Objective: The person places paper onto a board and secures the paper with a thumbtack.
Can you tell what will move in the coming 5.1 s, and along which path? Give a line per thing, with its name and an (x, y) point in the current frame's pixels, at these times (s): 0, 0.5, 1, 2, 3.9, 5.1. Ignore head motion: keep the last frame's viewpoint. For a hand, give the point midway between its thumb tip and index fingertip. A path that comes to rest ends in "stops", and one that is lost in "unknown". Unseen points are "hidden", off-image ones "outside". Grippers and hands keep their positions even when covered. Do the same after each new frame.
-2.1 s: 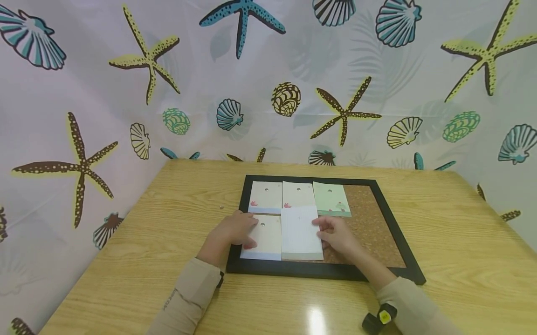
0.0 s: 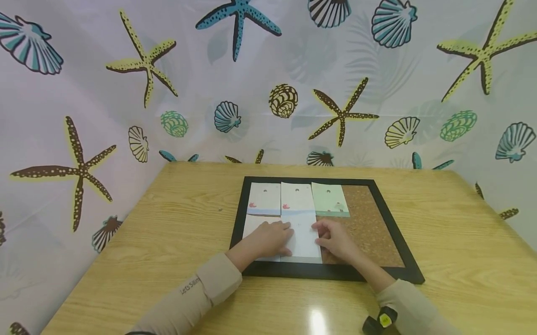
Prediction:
left hand: (292, 241) (294, 240) (294, 240) (244, 210) (224, 206) (230, 201)

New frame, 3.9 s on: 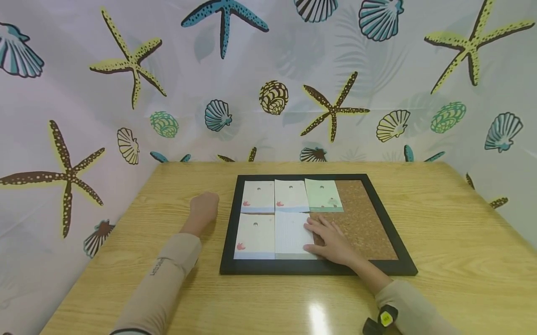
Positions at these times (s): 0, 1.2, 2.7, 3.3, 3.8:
small metal thumbtack: hidden hidden (255, 201) (265, 205) (274, 211)
left hand: (217, 205) (224, 200) (257, 199) (267, 202) (275, 207)

